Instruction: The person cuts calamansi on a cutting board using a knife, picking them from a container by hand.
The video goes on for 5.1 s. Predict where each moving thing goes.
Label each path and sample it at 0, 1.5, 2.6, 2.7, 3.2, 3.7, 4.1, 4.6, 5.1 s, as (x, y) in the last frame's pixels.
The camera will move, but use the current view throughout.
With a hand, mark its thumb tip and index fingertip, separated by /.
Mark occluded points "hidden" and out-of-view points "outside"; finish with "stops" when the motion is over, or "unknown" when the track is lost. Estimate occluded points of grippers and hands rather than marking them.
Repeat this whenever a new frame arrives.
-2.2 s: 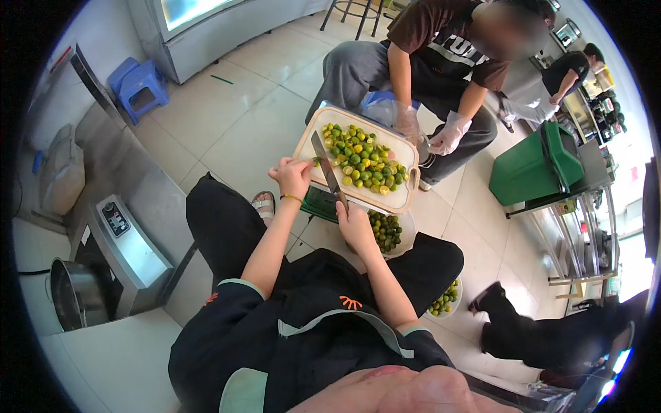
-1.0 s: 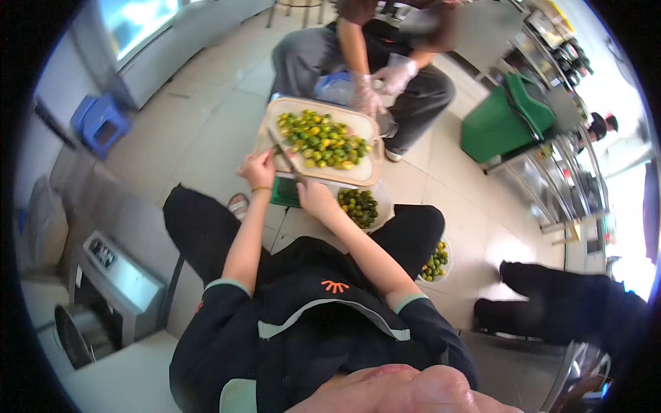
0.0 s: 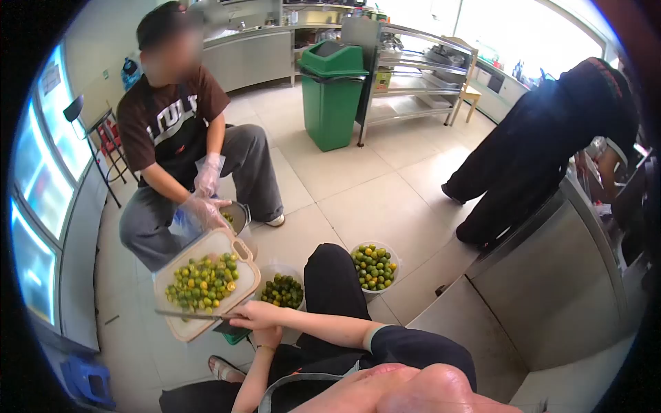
kitchen knife: (198, 315) (224, 320) (197, 314) (193, 316) (192, 325) (190, 325) (186, 325) (201, 324) (208, 343)
left hand: (275, 318)/(269, 309) (277, 323)/(273, 316) (182, 330)/(173, 324) (185, 330)/(176, 322) (181, 329)/(178, 325) (181, 328)/(180, 325) (182, 330)/(179, 324) (179, 321)/(178, 318) (241, 332)/(241, 331)
right hand: (232, 324)/(230, 316) (244, 326)/(250, 321) (222, 324)/(233, 320) (219, 328)/(230, 324) (218, 336)/(232, 335) (214, 335)/(227, 334) (206, 336)/(218, 332) (226, 334)/(242, 332) (234, 347)/(243, 341)

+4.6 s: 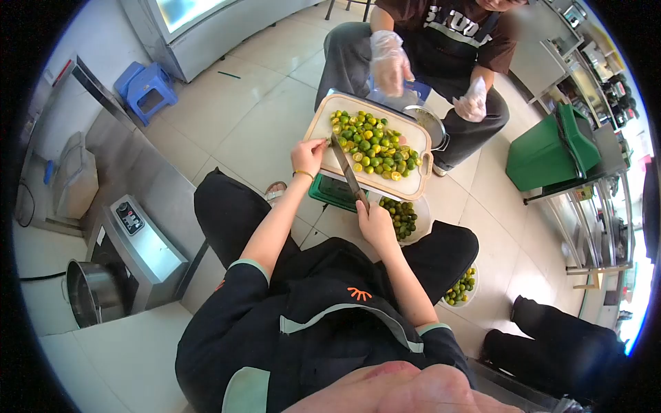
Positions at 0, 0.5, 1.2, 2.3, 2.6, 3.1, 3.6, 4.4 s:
kitchen knife: (347, 170) (341, 190) (463, 302) (482, 290) (483, 285) (480, 279) stops
left hand: (323, 143)/(324, 140) (348, 205)/(347, 204) (389, 224)/(385, 225) (376, 223)/(375, 206) (391, 224)/(388, 197) (412, 226)/(406, 204) (392, 227)/(402, 212) (397, 237)/(389, 224)
right hand: (359, 202)/(367, 214) (358, 219)/(367, 223) (425, 290)/(415, 303) (462, 296)/(455, 304) (461, 292)/(454, 299) stops

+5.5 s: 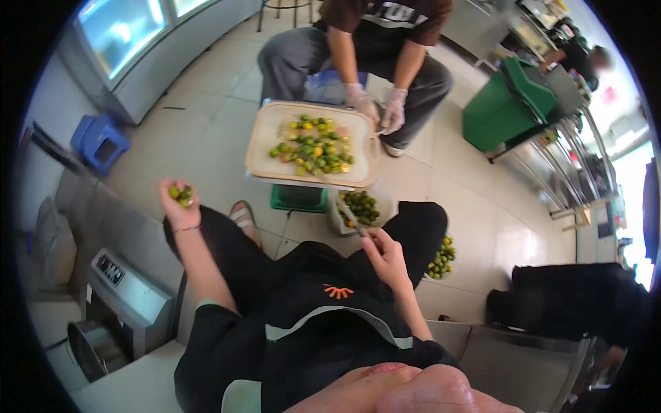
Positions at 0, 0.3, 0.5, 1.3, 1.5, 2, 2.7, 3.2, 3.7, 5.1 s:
kitchen knife: (345, 209) (269, 184) (281, 167) (299, 152) (301, 153) (304, 165) (305, 170) (285, 165) (279, 158) (276, 155)
handful of calamansi: (182, 195) (185, 197) (186, 199) (196, 196) (237, 160) (271, 155) hidden hidden hidden hidden
left hand: (163, 179)/(175, 191) (169, 178)/(182, 192) (170, 180)/(182, 195) (185, 173)/(195, 190) (249, 147)/(241, 158) (282, 163)/(274, 149) (269, 163)/(268, 158) (269, 158)/(268, 162) stops
right hand: (363, 238)/(365, 234) (296, 207)/(301, 197) (307, 189)/(313, 183) (320, 169)/(325, 165) (319, 176)/(322, 176) (329, 192)/(325, 196) (323, 199)/(317, 208) (302, 195)/(304, 200) (290, 190)/(298, 198) (284, 185)/(291, 195)

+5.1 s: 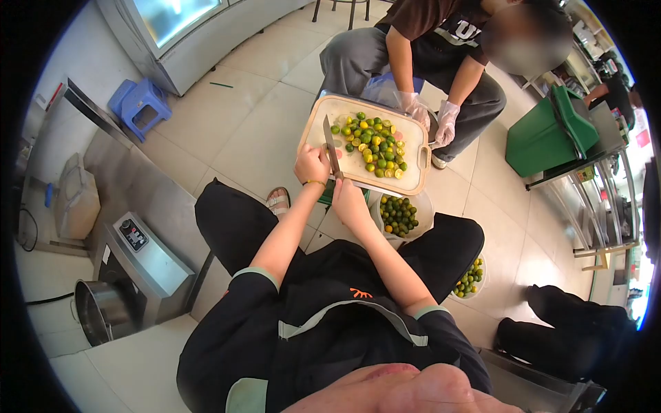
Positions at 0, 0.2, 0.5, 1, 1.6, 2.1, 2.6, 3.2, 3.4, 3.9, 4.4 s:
kitchen knife: (332, 150) (331, 150) (332, 154) (346, 156) (332, 162) (326, 152) (321, 154) (326, 161) (336, 152) (348, 150) (340, 160)
green calamansi: hidden hidden hidden hidden (318, 154) (318, 153) (316, 154) (317, 152) (330, 146) (328, 144) hidden
left hand: (322, 148)/(322, 152) (325, 151)/(324, 155) (325, 150)/(324, 153) (326, 148)/(323, 145) (315, 156)/(312, 153) (314, 157)/(313, 153) (312, 156)/(310, 154) (315, 155)/(313, 154) (323, 148)/(322, 147) (317, 148)/(315, 130) (305, 144)/(301, 136)
right hand: (337, 181)/(341, 192) (336, 178)/(341, 187) (341, 185)/(346, 195) (358, 187)/(364, 197) (347, 194)/(349, 203) (337, 184)/(340, 195) (329, 183)/(333, 195) (336, 190)/(342, 201) (346, 180)/(350, 191) (360, 181)/(362, 192) (353, 194)/(356, 205)

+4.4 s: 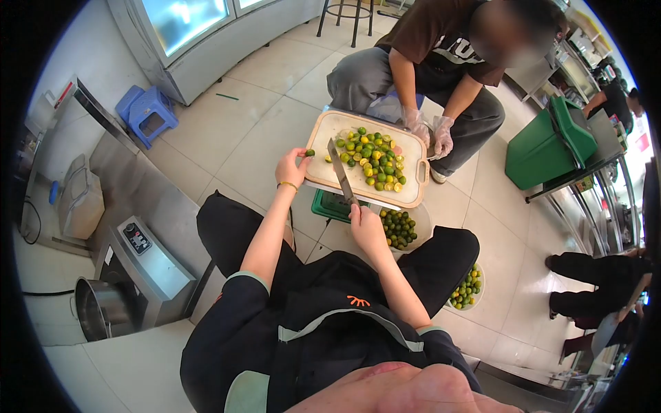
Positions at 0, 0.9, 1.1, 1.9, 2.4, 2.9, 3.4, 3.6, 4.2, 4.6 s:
kitchen knife: (341, 173) (335, 172) (333, 173) (326, 165) (323, 160) (349, 169) (346, 175) (345, 175) (344, 177) (331, 174)
green calamansi: (310, 153) (320, 162) (319, 162) (318, 161) (320, 162) (334, 159) stops
left hand: (308, 157)/(304, 150) (316, 164)/(316, 160) (313, 166)/(314, 162) (311, 165)/(315, 162) (312, 165)/(317, 161) (326, 159)/(326, 156) (313, 165)/(308, 150) (313, 171)/(305, 159) (314, 169)/(313, 163) (314, 169)/(314, 167)
right hand: (353, 206)/(355, 217) (347, 204)/(350, 215) (346, 204)/(349, 216) (336, 194)/(340, 206) (331, 184)/(332, 197) (357, 202)/(360, 213) (360, 208)/(359, 220) (359, 208)/(359, 221) (356, 210)/(356, 223) (345, 205)/(346, 217)

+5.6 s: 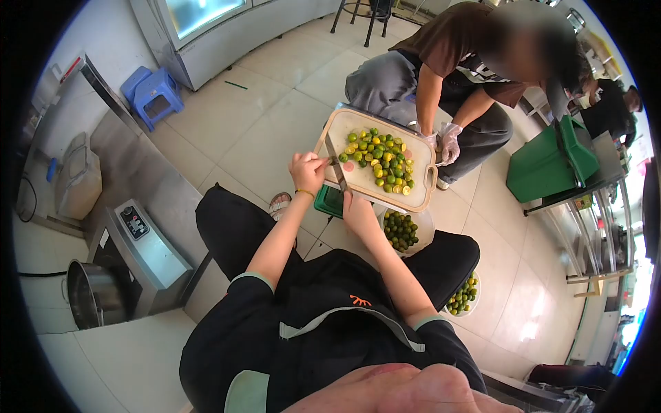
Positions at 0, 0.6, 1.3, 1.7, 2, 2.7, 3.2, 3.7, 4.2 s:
kitchen knife: (336, 165) (383, 195) (473, 254) (477, 259) (470, 254) (433, 258) (376, 215) (346, 178) (361, 171)
yellow calamansi: hidden hidden hidden hidden hidden hidden (344, 244) (339, 240) (338, 214)
left hand: (326, 161)/(325, 162) (314, 157)/(313, 155) (392, 238)/(395, 233) (390, 245)/(396, 234) (387, 243)/(395, 234) (393, 241)/(392, 237) (347, 249)/(341, 236) (341, 246)/(335, 233) (340, 217)/(334, 209)
right hand: (345, 193)/(351, 203) (396, 231)/(395, 243) (452, 283)/(445, 293) (449, 287)/(445, 292) (445, 283)/(441, 289) (429, 276)/(430, 281) (391, 249)/(392, 240) (358, 201)/(362, 191) (371, 196)/(375, 188)

